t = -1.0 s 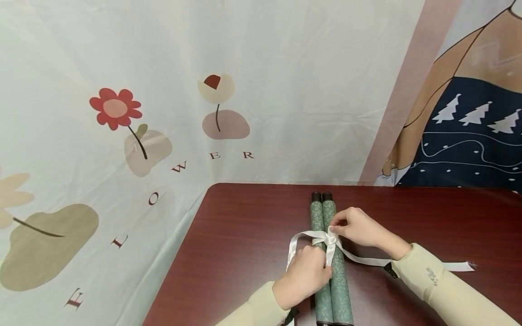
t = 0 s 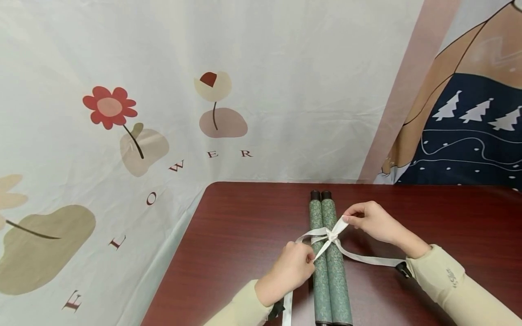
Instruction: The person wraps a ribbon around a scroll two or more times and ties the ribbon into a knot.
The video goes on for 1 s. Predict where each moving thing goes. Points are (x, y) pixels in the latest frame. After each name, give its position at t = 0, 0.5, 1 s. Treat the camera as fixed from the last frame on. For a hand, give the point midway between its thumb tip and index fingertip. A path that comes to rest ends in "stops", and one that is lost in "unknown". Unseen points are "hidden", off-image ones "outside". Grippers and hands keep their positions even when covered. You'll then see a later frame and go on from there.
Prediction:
left hand: (304, 267) (298, 265) (292, 264)
right hand: (337, 221) (346, 221) (352, 221)

